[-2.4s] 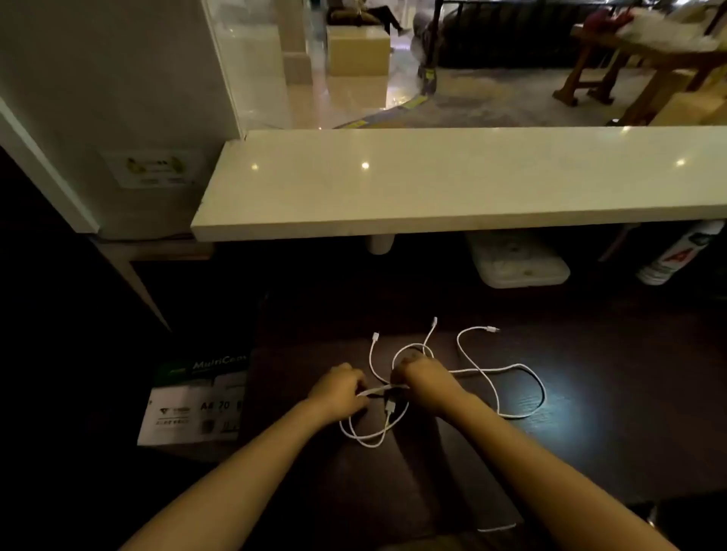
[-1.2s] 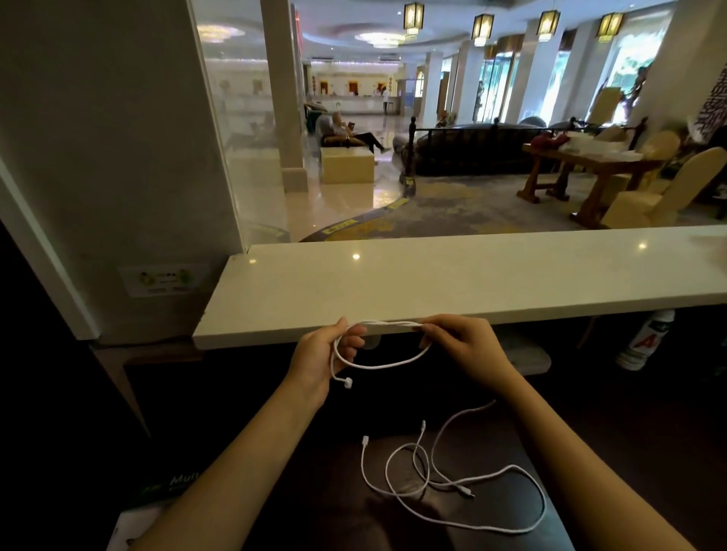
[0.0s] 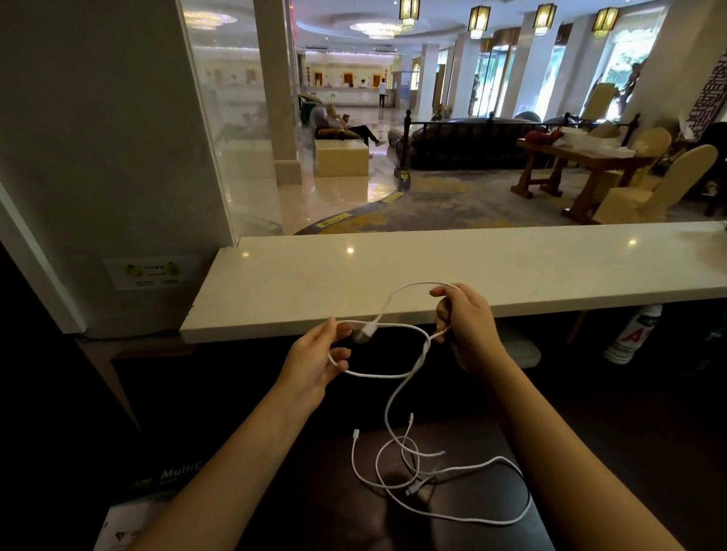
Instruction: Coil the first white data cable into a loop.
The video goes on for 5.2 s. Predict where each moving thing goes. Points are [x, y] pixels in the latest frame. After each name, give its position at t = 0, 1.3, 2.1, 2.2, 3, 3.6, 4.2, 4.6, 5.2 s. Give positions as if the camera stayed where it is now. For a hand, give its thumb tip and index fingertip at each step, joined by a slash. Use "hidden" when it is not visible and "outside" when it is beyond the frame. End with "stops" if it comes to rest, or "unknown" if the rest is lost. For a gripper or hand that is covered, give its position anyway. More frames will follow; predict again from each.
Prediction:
white data cable: [409, 366] [410, 390] [431, 356] [435, 358] [446, 344] [457, 317] [431, 320] [439, 296] [391, 271]
left hand: [334, 318]/[351, 325] [397, 331]/[392, 331] [361, 361]/[362, 320] [387, 307]/[381, 266] [355, 156]/[378, 149] [394, 224]/[405, 242] [425, 226]/[414, 270] [394, 205]/[399, 229] [327, 155]/[349, 145]
right hand: [443, 293]/[427, 295] [407, 328]/[391, 330] [449, 245]/[428, 257] [429, 244]/[410, 259] [424, 285]/[419, 312] [413, 231]/[412, 230] [405, 225]/[377, 236] [423, 205]/[412, 232] [395, 287]/[391, 304]

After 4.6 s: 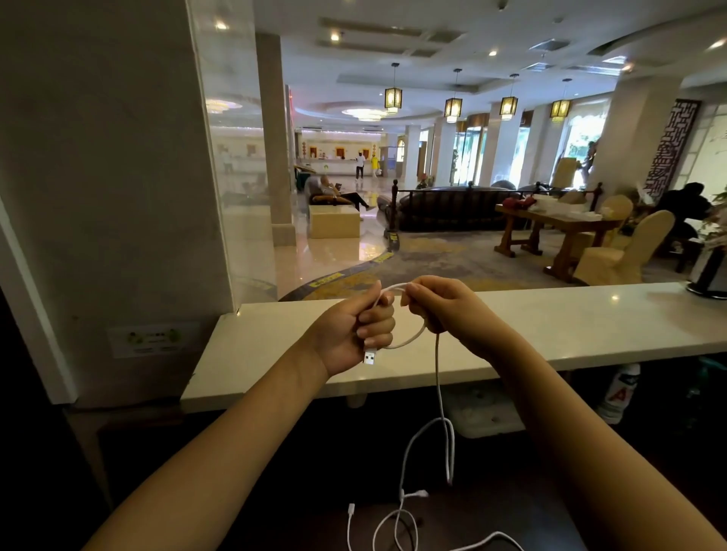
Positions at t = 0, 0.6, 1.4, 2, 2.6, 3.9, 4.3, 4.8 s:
white data cable: [426, 364] [383, 340] [392, 314] [370, 302] [377, 297] [350, 315] [357, 319] [363, 334]
left hand: [384, 284]/[388, 305] [326, 241]/[345, 233] [364, 267]/[384, 274] [362, 276]/[370, 280] [361, 267]/[384, 267] [333, 288]/[340, 301] [342, 294]/[353, 308] [344, 309]/[362, 322]
right hand: [408, 284]/[400, 306] [387, 354]/[383, 371] [406, 273]/[407, 299] [365, 310]/[364, 311] [392, 287]/[389, 316] [384, 298]/[386, 281] [365, 311]/[360, 313] [380, 318]/[383, 316]

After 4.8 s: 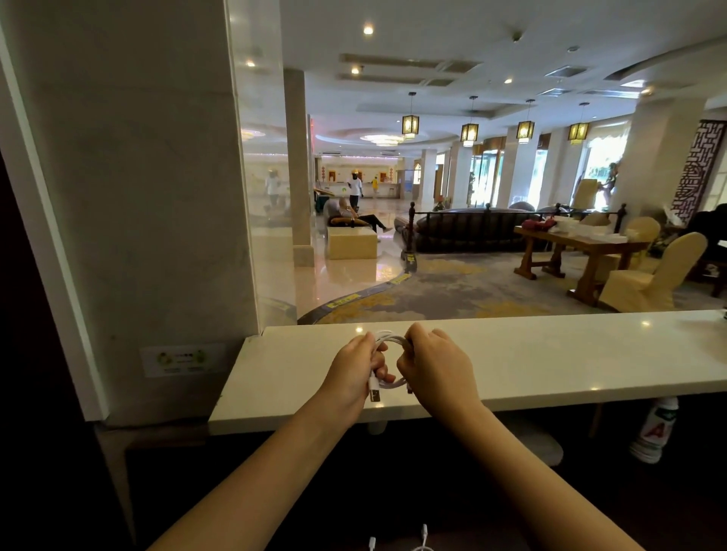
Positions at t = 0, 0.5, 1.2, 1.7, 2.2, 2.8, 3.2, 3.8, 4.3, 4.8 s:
white data cable: [389, 361] [385, 361] [386, 356] [375, 349] [383, 342] [379, 348] [386, 353] [385, 356] [387, 338] [383, 337]
left hand: [370, 337]/[388, 350] [368, 330]/[380, 348] [377, 320]/[386, 341] [363, 319]/[366, 331] [371, 315]/[380, 326] [368, 317]/[377, 324] [377, 321]/[387, 329] [370, 325]/[382, 331] [348, 320]/[359, 328] [364, 341]/[369, 343]
right hand: [405, 346]/[407, 344] [398, 345]/[387, 351] [397, 321]/[384, 327] [408, 359]/[392, 361] [384, 350]/[396, 352] [388, 354]/[381, 348] [393, 359]/[387, 349] [383, 353]/[378, 351] [389, 337]/[386, 337] [395, 328]/[389, 331]

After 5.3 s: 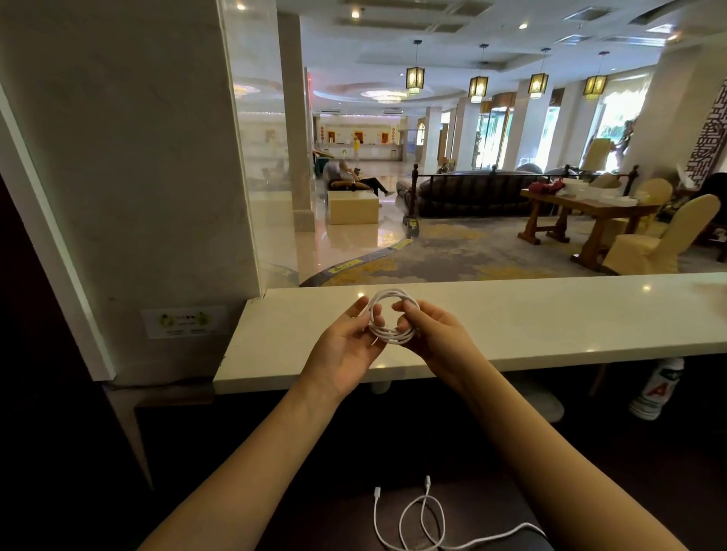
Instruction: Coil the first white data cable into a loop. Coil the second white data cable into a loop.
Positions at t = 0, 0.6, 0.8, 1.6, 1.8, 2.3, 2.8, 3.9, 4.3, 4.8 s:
white data cable: [393, 317] [390, 396] [388, 444] [341, 550] outside outside hidden hidden hidden hidden
white data cable: [429, 524] [429, 524] [429, 524] [449, 539] [449, 537] [465, 481] [462, 337] [462, 277] [425, 261] [429, 243]
left hand: [374, 313]/[377, 299] [373, 384]/[375, 370] [371, 432]/[379, 422] [325, 541]/[322, 535] [321, 518]/[319, 497] [387, 347]/[398, 363] [364, 187]/[386, 187] [378, 204]/[404, 199] [375, 228]/[387, 238] [375, 231]/[399, 228]
right hand: [403, 303]/[389, 308] [398, 380]/[392, 381] [396, 430]/[392, 429] [405, 546]/[403, 539] [404, 520]/[402, 515] [406, 339]/[401, 335] [421, 266]/[404, 272] [413, 262]/[401, 282] [392, 286]/[388, 286] [412, 242]/[402, 256]

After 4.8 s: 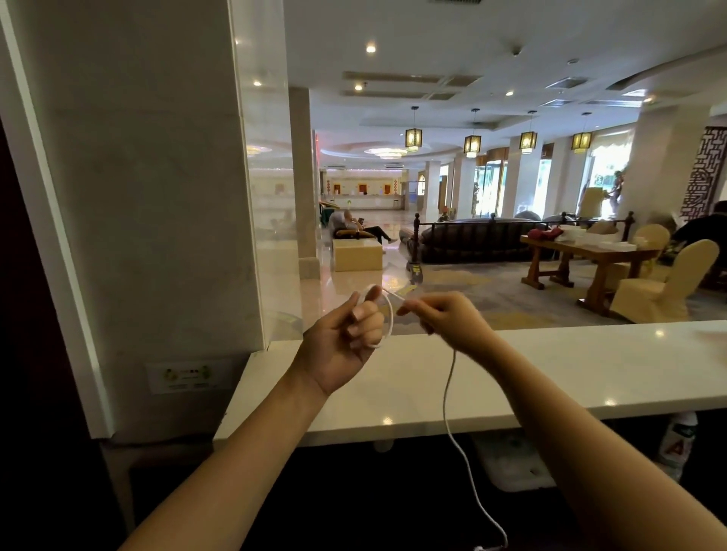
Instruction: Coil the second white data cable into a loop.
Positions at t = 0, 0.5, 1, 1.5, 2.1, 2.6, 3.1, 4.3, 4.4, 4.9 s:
white data cable: [403, 327] [381, 340] [392, 338] [379, 355] [363, 354] [378, 368] [390, 378] [377, 389] [376, 390] [369, 391]
left hand: [370, 294]/[392, 292] [378, 304]/[389, 310] [382, 312]/[409, 311] [382, 341]/[390, 359] [344, 325]/[366, 329] [358, 334]/[367, 354] [372, 352]/[386, 375] [368, 367]/[372, 386] [368, 371]/[364, 393] [358, 367]/[364, 384]
right hand: [406, 301]/[398, 314] [387, 345]/[383, 346] [408, 310]/[403, 332] [385, 348]/[385, 348] [380, 378]/[379, 399] [393, 367]/[395, 382] [406, 353]/[388, 369] [386, 379]/[382, 373] [386, 379]/[382, 373] [376, 393]/[374, 386]

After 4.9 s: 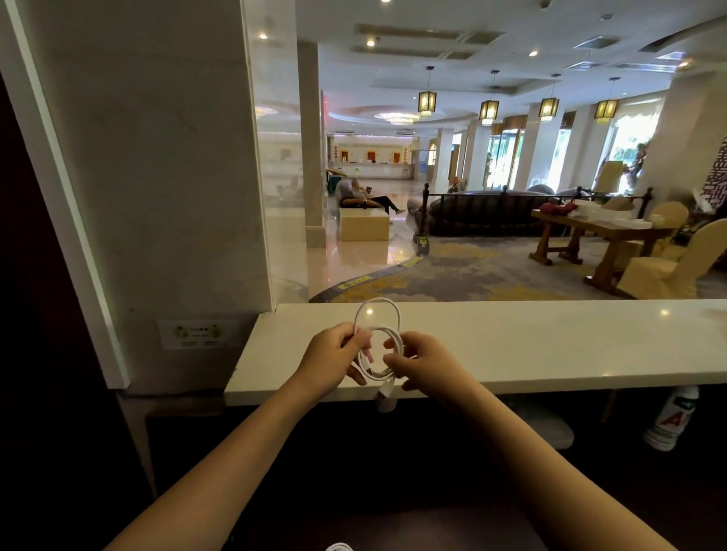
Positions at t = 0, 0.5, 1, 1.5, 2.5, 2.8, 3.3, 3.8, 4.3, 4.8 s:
white data cable: [378, 349] [370, 343] [379, 346] [386, 351] [384, 362] [386, 364] [384, 365] [376, 375] [362, 439] [338, 532]
left hand: [367, 327]/[372, 344] [351, 325]/[361, 344] [364, 329]/[373, 351] [367, 335]/[376, 359] [362, 348]/[374, 342] [364, 354]/[378, 356] [367, 357]/[384, 367] [366, 365]/[377, 363] [350, 430]/[347, 405] [328, 524]/[315, 499]
right hand: [384, 353]/[382, 346] [407, 388]/[403, 389] [392, 356]/[376, 349] [390, 363]/[382, 348] [393, 350]/[386, 358] [395, 347]/[383, 346] [389, 347]/[379, 344] [382, 364]/[374, 361] [372, 422]/[362, 427] [348, 511]/[344, 519]

